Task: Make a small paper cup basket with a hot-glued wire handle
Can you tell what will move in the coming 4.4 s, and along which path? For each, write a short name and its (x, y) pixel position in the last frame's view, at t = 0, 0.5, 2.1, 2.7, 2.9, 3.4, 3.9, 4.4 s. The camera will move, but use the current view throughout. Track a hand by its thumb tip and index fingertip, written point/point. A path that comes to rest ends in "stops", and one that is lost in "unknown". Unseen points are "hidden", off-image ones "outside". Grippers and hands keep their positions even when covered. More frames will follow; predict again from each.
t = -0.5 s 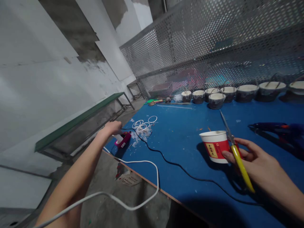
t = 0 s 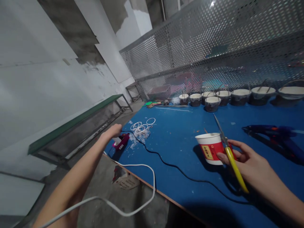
red and white paper cup: (211, 149) (211, 149) (195, 129) (195, 132) (197, 132) (195, 130) stops
scissors with yellow and red handles: (228, 148) (227, 148) (232, 137) (219, 153) (218, 153) (219, 152) (220, 152) (223, 150)
left hand: (125, 134)/(125, 131) (113, 136)/(110, 137) (197, 128)/(191, 121) (192, 127)/(190, 133) (193, 128)/(193, 132) (195, 128)/(195, 131) (195, 129)/(196, 133) (194, 129)/(194, 133)
right hand: (218, 157)/(225, 143) (217, 154)/(224, 143) (226, 137)/(218, 140) (222, 144)/(202, 152) (221, 144)/(201, 153) (222, 144)/(204, 153) (224, 144)/(205, 153) (228, 142)/(213, 154)

